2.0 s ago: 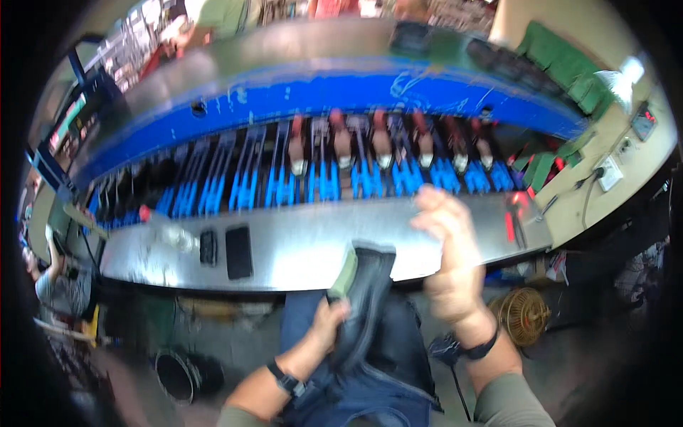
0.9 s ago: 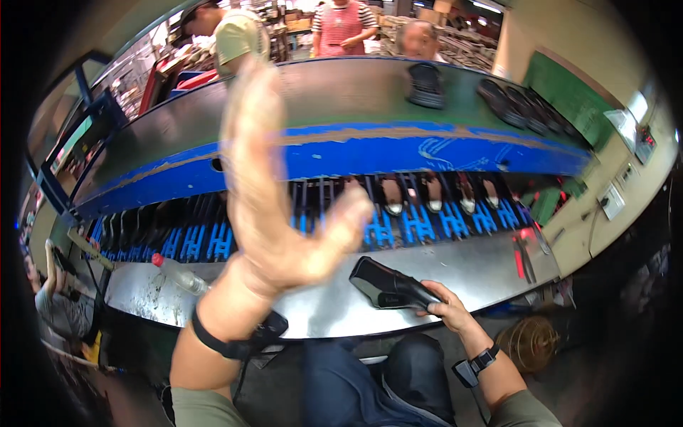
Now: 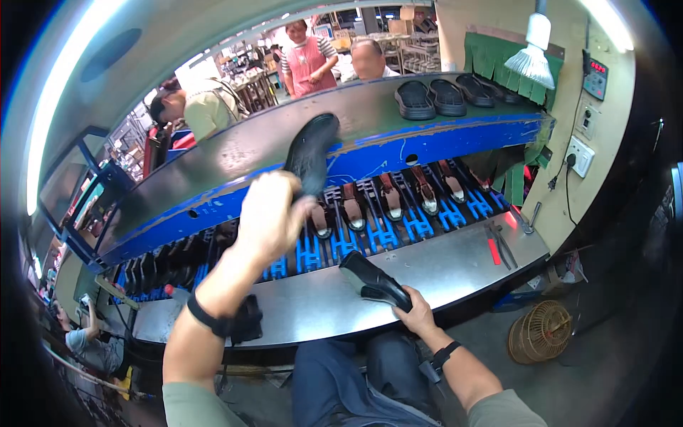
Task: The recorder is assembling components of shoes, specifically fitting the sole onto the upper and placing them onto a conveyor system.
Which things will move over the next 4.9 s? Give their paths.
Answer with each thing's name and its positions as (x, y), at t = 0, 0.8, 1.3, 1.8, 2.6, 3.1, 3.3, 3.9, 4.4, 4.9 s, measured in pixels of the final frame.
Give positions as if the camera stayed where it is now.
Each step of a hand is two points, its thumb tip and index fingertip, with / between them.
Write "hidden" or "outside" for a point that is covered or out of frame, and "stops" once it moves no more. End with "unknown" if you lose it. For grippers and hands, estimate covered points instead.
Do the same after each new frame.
black shoe upper on green last: (376, 281) (365, 425) (398, 395) outside outside outside outside (370, 415) (367, 418) (316, 409)
black rubber sole: (309, 158) (321, 388) (297, 411) (315, 405) (318, 412) (327, 418) (326, 418) (360, 385) (372, 382) (321, 352)
left hand: (316, 205)/(302, 196) (302, 345)/(299, 337) (247, 370)/(291, 368) (289, 380)/(333, 383) (301, 405)/(341, 392) (306, 413)/(346, 401) outside/(333, 401) (370, 426)/(343, 377) (356, 413)/(357, 372) (339, 405)/(317, 362)
right hand: (396, 308)/(405, 286) (396, 367)/(389, 359) (434, 368)/(396, 378) (381, 421)/(352, 415) (379, 418)/(364, 420) (380, 421)/(366, 426) (381, 420)/(366, 424) (414, 386)/(378, 386) (420, 383)/(382, 384) (367, 392)/(357, 378)

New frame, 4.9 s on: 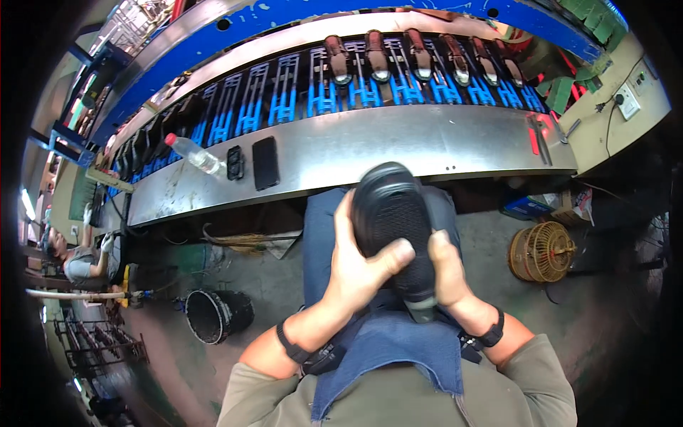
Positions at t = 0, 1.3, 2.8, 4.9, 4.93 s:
black shoe upper on green last: (400, 240) (368, 256) (390, 203) (422, 202) (419, 192)
black rubber sole: (376, 181) (360, 187) (391, 199) (429, 224) (429, 214)
left hand: (401, 251)/(368, 195) (347, 205)/(363, 208) (387, 217)/(382, 204) (420, 260)/(409, 219) (422, 254)/(408, 215)
right hand: (422, 242)/(404, 228) (407, 297)/(387, 271) (397, 213)/(406, 198) (463, 181)/(444, 196) (460, 171)/(441, 190)

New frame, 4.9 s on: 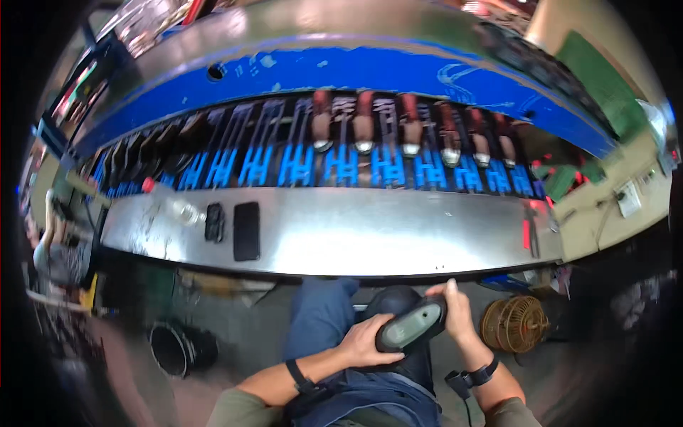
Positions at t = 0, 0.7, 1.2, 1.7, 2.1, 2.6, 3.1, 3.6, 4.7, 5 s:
black shoe upper on green last: (411, 325) (252, 160) (264, 130) hidden hidden hidden hidden hidden hidden hidden
black rubber sole: (416, 343) (255, 170) (264, 153) hidden hidden hidden hidden hidden hidden hidden
black shoe upper on green last: (321, 120) (333, 138) (460, 229) (463, 206) (468, 222) outside (406, 401) outside outside outside
black rubber sole: (564, 71) (564, 71) (564, 71) (546, 59) (439, 309) (318, 351) (306, 386) (377, 421) (378, 405) (386, 395)
left hand: (400, 354)/(391, 313) (254, 164)/(237, 150) (428, 195)/(453, 159) (529, 65)/(522, 52) (414, 385)/(405, 383) (290, 291)/(283, 279) (249, 309)/(308, 306) (344, 395)/(388, 367) (360, 409)/(399, 377) (376, 410)/(401, 361)
right hand: (452, 279)/(429, 291) (342, 144)/(341, 144) (452, 262)/(472, 245) (443, 250)/(460, 231) (455, 244)/(467, 224) (426, 349)/(422, 325) (442, 373)/(405, 362) (426, 404)/(375, 377) (416, 400)/(378, 377) (414, 391)/(383, 369)

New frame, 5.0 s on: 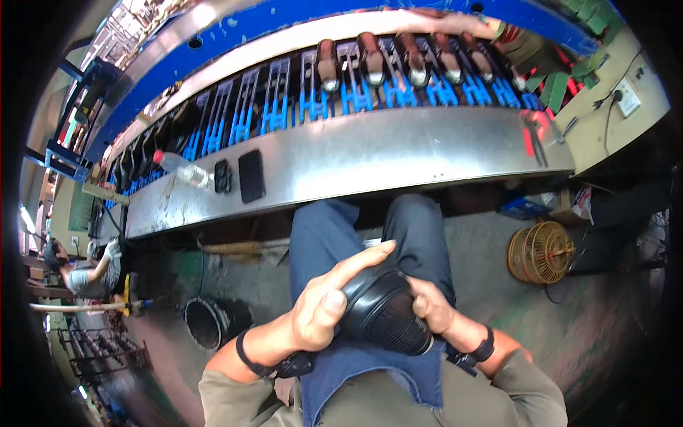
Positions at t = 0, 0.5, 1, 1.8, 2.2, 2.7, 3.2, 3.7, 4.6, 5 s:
black shoe upper on green last: (390, 315) (411, 280) (403, 303) (404, 304) (403, 303) (301, 292) (323, 315) (331, 317) (358, 269) (356, 270)
black rubber sole: (361, 286) (387, 255) (377, 270) (382, 253) (384, 264) (313, 246) (322, 275) (344, 288) (363, 334) (372, 269)
left hand: (342, 295)/(377, 249) (406, 302)/(378, 229) (372, 295)/(379, 233) (366, 284)/(378, 237) (377, 302)/(377, 242) (289, 266)/(300, 230) (313, 282)/(293, 209) (326, 273)/(308, 218) (332, 210)/(354, 212) (337, 210)/(358, 206)
right hand: (413, 303)/(384, 286) (435, 267)/(397, 252) (429, 266)/(374, 272) (429, 270)/(377, 280) (429, 270)/(380, 268) (341, 322)/(344, 278) (326, 294)/(323, 229) (352, 278)/(335, 243) (374, 307)/(341, 292) (379, 199)/(371, 206)

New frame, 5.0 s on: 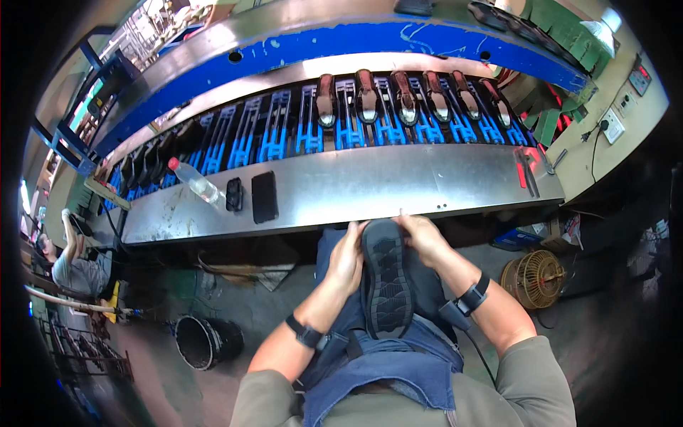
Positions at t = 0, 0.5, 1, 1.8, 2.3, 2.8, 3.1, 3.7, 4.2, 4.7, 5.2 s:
black shoe upper on green last: (368, 283) (385, 251) (393, 239) (394, 260) (364, 269) (388, 282) (383, 286) (429, 285) (346, 187) (257, 151) hidden
black rubber sole: (387, 280) (398, 294) (392, 228) (393, 241) (357, 217) (387, 240) (381, 244) (433, 304) (369, 182) hidden hidden
black shoe upper on green last: (326, 99) (326, 99) (326, 99) (326, 99) (326, 99) (326, 99) (326, 99) (326, 99) (326, 99) (369, 130) (413, 165)
left hand: (354, 225)/(373, 223) (392, 345)/(397, 339) (388, 239)/(382, 226) (387, 239)/(398, 220) (368, 248)/(349, 218) (397, 253)/(378, 220) (391, 257)/(363, 228) (403, 315)/(402, 269) (344, 189)/(337, 183) (262, 148)/(252, 134) (391, 34)/(402, 11)
right hand: (392, 216)/(383, 224) (426, 334)/(428, 327) (396, 239)/(403, 222) (398, 242)/(386, 239) (371, 246)/(376, 210) (395, 258)/(395, 220) (391, 263)/(396, 232) (474, 254)/(455, 258) (397, 145)/(384, 148) (300, 126)/(304, 121) (429, 213)/(439, 190)

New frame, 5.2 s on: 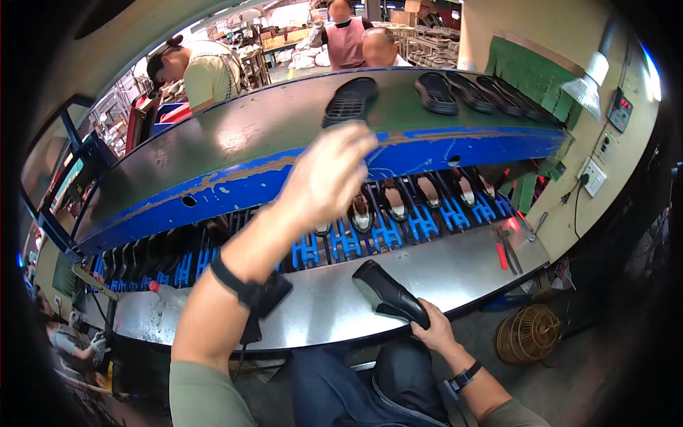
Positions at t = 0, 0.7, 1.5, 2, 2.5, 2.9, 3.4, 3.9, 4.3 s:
black shoe upper on green last: (391, 294) (392, 299) (421, 399) (391, 409) outside outside outside outside (427, 414)
black rubber sole: (349, 104) (326, 336) (326, 414) (333, 412) outside (357, 426) outside (364, 426) (393, 395)
left hand: (354, 171)/(364, 139) (376, 408)/(371, 405) (293, 386)/(306, 364) (297, 383)/(339, 377) outside/(377, 413) outside/(376, 411) outside/(376, 420) outside/(369, 411) outside/(391, 385)
right hand: (412, 323)/(420, 299) (416, 321)/(422, 292) (444, 381)/(404, 391) (419, 392)/(379, 400) (414, 426)/(386, 426) (409, 424)/(384, 425) outside (413, 418)/(387, 424) (439, 383)/(396, 388)

